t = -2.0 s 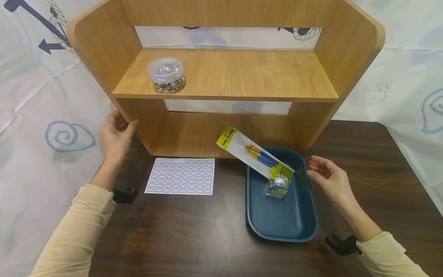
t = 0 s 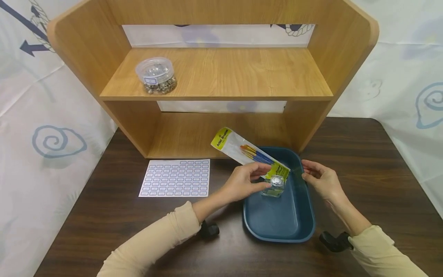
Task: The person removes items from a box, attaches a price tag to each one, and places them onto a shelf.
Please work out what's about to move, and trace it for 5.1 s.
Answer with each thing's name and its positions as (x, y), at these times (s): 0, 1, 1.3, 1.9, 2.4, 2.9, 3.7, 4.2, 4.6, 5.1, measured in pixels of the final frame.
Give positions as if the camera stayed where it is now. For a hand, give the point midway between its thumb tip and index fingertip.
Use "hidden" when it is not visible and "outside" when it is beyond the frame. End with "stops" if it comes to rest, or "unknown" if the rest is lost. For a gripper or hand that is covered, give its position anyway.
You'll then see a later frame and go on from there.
small glass bottle with silver cap: (274, 186) (273, 187) (273, 187) (238, 179) (199, 197) (198, 204) stops
left hand: (264, 177) (273, 180) (273, 177) (231, 168) (192, 188) (190, 198) (189, 198) (165, 172) (142, 166) (143, 169)

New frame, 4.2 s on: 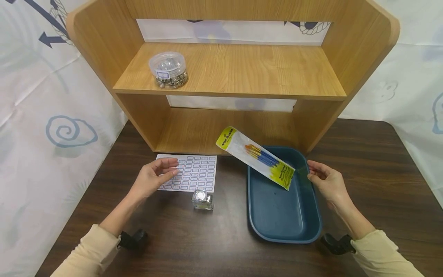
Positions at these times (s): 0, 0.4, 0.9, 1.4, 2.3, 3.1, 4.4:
left hand: (172, 167) (150, 160) (151, 162) (151, 165) (151, 165) (147, 166) (145, 163)
right hand: (302, 168) (302, 168) (302, 168) (302, 168) (302, 168) (258, 154) (208, 154)

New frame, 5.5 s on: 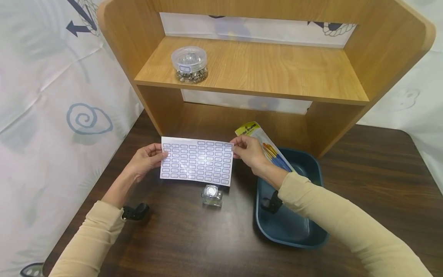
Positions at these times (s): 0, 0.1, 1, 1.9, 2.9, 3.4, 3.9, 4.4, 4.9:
white sheet of price labels: (197, 162) (197, 162) (197, 161) (204, 163) (205, 163) stops
left hand: (163, 152) (163, 153) (162, 152) (170, 150) (172, 152) stops
right hand: (226, 146) (226, 146) (224, 136) (205, 145) (208, 146) stops

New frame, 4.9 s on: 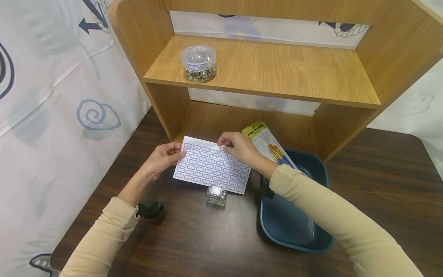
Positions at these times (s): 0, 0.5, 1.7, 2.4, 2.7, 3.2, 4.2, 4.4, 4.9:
small blue-bordered price sticker: hidden hidden (224, 151) (223, 152) (223, 151) (223, 152) (229, 158) (231, 162) (232, 169)
left hand: (181, 153) (182, 152) (182, 153) (183, 153) (182, 153) (182, 154) (177, 149) (196, 152) (225, 169)
right hand: (216, 148) (217, 148) (218, 150) (218, 151) (218, 151) (217, 151) (222, 155) (224, 159) (229, 169)

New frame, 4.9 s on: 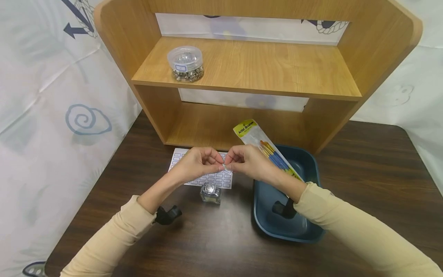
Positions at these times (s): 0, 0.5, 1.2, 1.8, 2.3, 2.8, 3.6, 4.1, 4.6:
small blue-bordered price sticker: (224, 166) (227, 172) (218, 188) (210, 198) stops
left hand: (216, 167) (216, 172) (207, 186) (199, 197) stops
right hand: (220, 167) (227, 169) (217, 189) (210, 199) (210, 200) (210, 199) (211, 199) (212, 198) (210, 191)

